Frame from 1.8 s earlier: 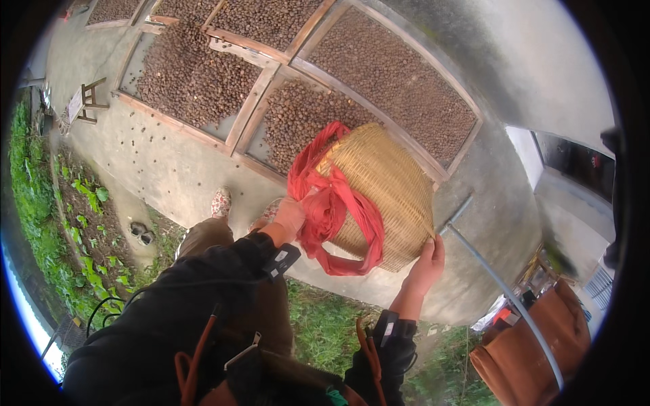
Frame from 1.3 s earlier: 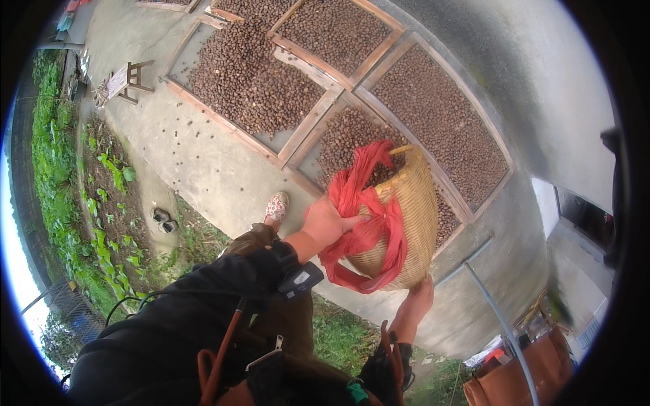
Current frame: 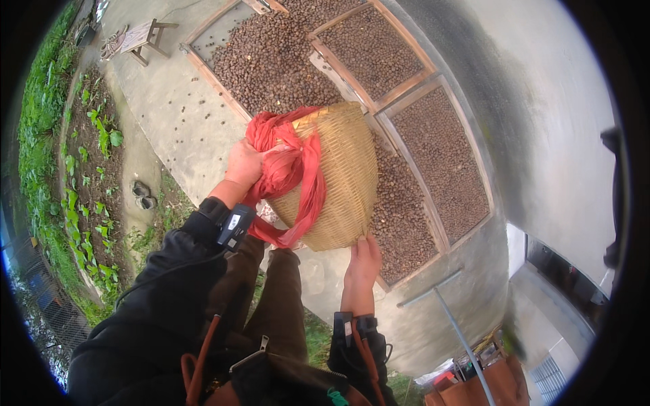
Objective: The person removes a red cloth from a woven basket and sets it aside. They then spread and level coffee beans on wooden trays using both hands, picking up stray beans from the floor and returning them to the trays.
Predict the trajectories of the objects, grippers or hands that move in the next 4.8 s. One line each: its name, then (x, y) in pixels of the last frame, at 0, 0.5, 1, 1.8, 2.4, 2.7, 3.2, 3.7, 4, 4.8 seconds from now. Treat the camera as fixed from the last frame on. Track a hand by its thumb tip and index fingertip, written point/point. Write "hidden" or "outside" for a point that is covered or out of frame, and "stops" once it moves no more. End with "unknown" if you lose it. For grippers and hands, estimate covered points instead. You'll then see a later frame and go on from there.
woven bamboo basket: (327, 178) (341, 195) (349, 205) (381, 254) (415, 278) (425, 270) (430, 270) (433, 280) (433, 284) (409, 293)
red cloth strap: (284, 167) (308, 180) (313, 190) (367, 262) (384, 265) (362, 255) (364, 250) (363, 257) (366, 265) (405, 288)
left hand: (285, 152)/(269, 149) (311, 163)/(293, 156) (318, 188)/(305, 178) (359, 310)/(347, 285) (386, 250)/(381, 245) (372, 227)/(371, 226) (381, 235)/(378, 234) (381, 244)/(379, 242) (383, 245)/(382, 243) (401, 311)/(405, 290)
right hand: (361, 238)/(361, 229) (363, 251)/(363, 243) (371, 262)/(371, 254) (364, 311)/(356, 301) (429, 320)/(430, 316) (423, 309)/(445, 308) (428, 293)/(450, 290) (429, 309)/(447, 304) (434, 319)/(450, 315) (382, 342)/(379, 332)

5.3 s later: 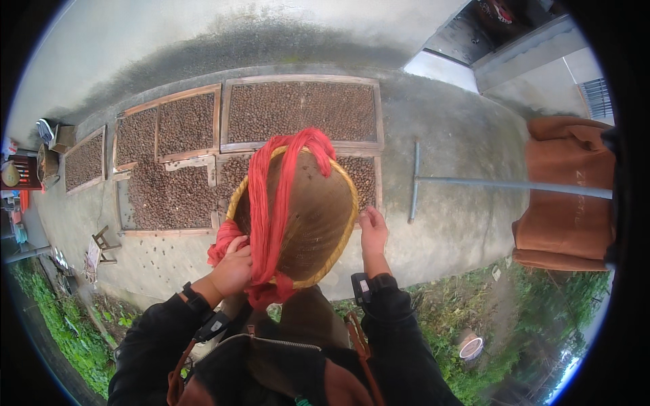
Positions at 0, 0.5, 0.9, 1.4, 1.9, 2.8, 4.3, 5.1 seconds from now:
woven bamboo basket: (297, 218) (283, 253) (272, 254) (253, 261) (240, 260) (233, 261) (251, 259) (263, 237)
red cloth strap: (266, 213) (251, 242) (248, 244) (238, 262) (230, 264) (218, 265) (236, 267) (256, 259)
left hand: (255, 275)/(262, 266) (221, 332)/(233, 324) (219, 335)/(230, 328) (214, 335)/(219, 327) (212, 334)/(219, 322) (216, 334)/(223, 324) (223, 329)/(233, 318) (254, 297)/(254, 273)
right hand: (362, 214)/(367, 207) (311, 150)/(308, 133) (314, 157)/(306, 159) (314, 181)/(301, 183) (315, 197)/(305, 187) (288, 184)/(283, 167) (307, 242)/(309, 240) (271, 310)/(272, 291)

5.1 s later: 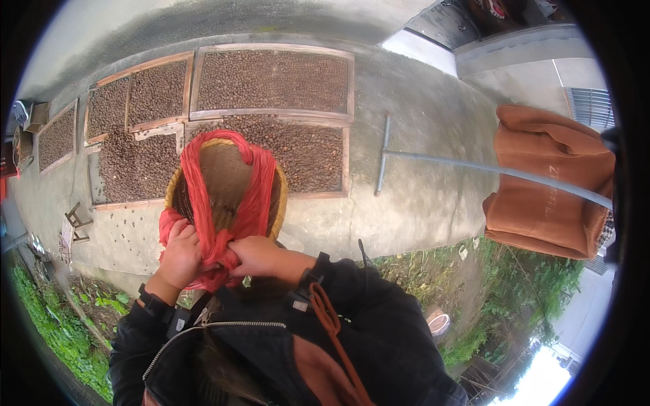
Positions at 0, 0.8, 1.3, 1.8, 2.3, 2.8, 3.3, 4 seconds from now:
woven bamboo basket: (225, 201) (236, 207) (234, 191) (236, 182) (240, 178) (239, 175) (237, 167) (237, 176)
red cloth strap: (218, 223) (247, 229) (231, 223) (232, 209) (240, 202) (241, 190) (248, 181) (253, 186)
left hand: (216, 261)/(216, 237) (210, 237)/(203, 225) (219, 182)/(207, 190) (229, 169)/(217, 178) (227, 167)/(214, 175) (226, 172)/(214, 179) (227, 165)/(215, 173) (244, 276)/(239, 267)
right hand: (234, 275)/(234, 257) (249, 276)/(249, 261) (244, 229)/(246, 223) (244, 214)/(243, 209) (245, 208)/(250, 207) (243, 214)/(251, 214) (241, 209)/(245, 206) (251, 259)/(240, 248)

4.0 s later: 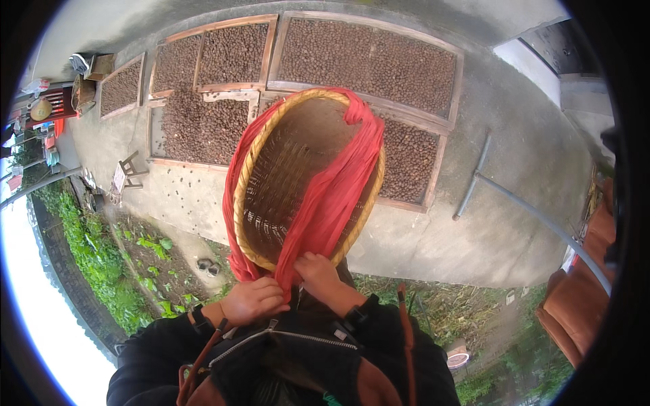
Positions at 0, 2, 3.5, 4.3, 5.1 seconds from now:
woven bamboo basket: (307, 181) (323, 238) (357, 192) (535, 143) (530, 149)
red cloth strap: (325, 198) (349, 282) (383, 187) (525, 152) (505, 132)
left hand: (284, 307)/(281, 299) (252, 357)/(254, 346) (357, 276)/(364, 274) (306, 304)/(303, 303) (346, 278)/(344, 277)
right hand: (300, 278)/(291, 263) (320, 185)/(326, 179) (394, 277)/(376, 273) (541, 165)/(535, 156) (496, 165)/(495, 162)

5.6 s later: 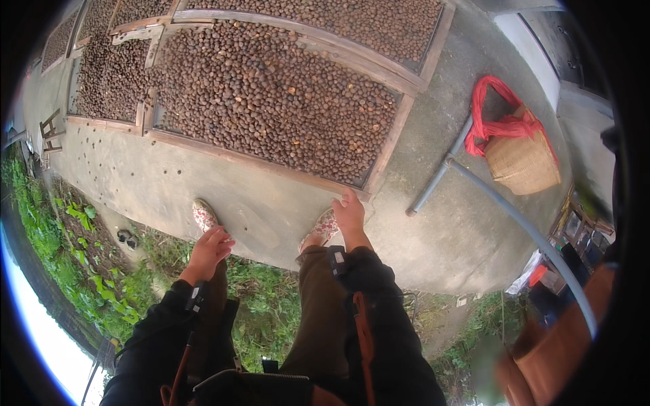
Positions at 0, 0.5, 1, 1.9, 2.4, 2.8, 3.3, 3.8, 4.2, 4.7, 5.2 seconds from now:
left hand: (219, 232)/(223, 228) (233, 118)/(221, 90) (219, 104)/(216, 77) (198, 73)/(190, 56) (228, 83)/(217, 64) (244, 107)/(239, 74) (245, 122)/(259, 105) (227, 88)/(226, 61) (170, 142)/(167, 138) (184, 171)/(184, 169) (168, 172)/(168, 170)
right hand: (332, 199)/(345, 185) (242, 96)/(255, 67) (226, 103)/(228, 78) (240, 88)/(238, 71) (275, 98)/(277, 82) (299, 113)/(308, 98) (288, 133)/(289, 121) (268, 126)/(262, 113) (241, 166)/(234, 161) (218, 162)/(215, 158) (216, 141)/(209, 136)

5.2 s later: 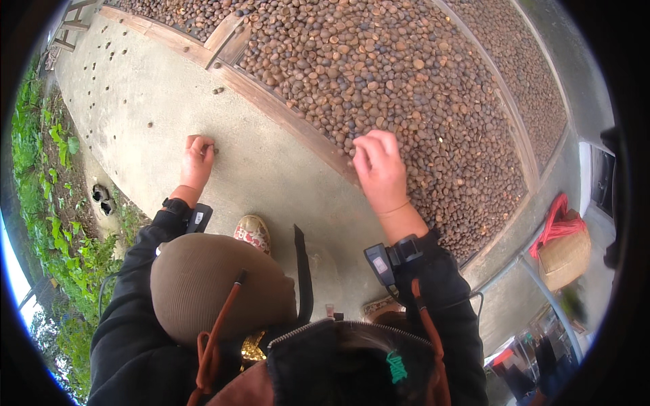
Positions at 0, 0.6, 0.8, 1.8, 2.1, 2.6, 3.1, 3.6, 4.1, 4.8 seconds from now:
stray brown bean: (203, 150) (217, 151) (215, 154) hidden hidden hidden hidden hidden hidden hidden
stray brown bean: (150, 124) (150, 124) (150, 124) (150, 124) (150, 124) (150, 124) (150, 124) (155, 127) (157, 120) (192, 49)
left hand: (210, 148)/(211, 144) (221, 155)/(219, 147) (222, 157)/(220, 151) (227, 93)/(217, 88) (236, 93)/(231, 91) (276, 8)/(277, 6) (230, 70)/(229, 65) (160, 126)/(160, 126) (168, 116)/(167, 117) (200, 51)/(196, 47)
right hand: (358, 149)/(358, 136) (310, 284)/(307, 280) (300, 286)/(297, 283) (482, 179)/(492, 152) (401, 143)/(406, 112) (371, 153)/(376, 120) (364, 171)/(366, 138) (357, 171)/(354, 138) (343, 173)/(342, 143) (356, 103)/(358, 74)

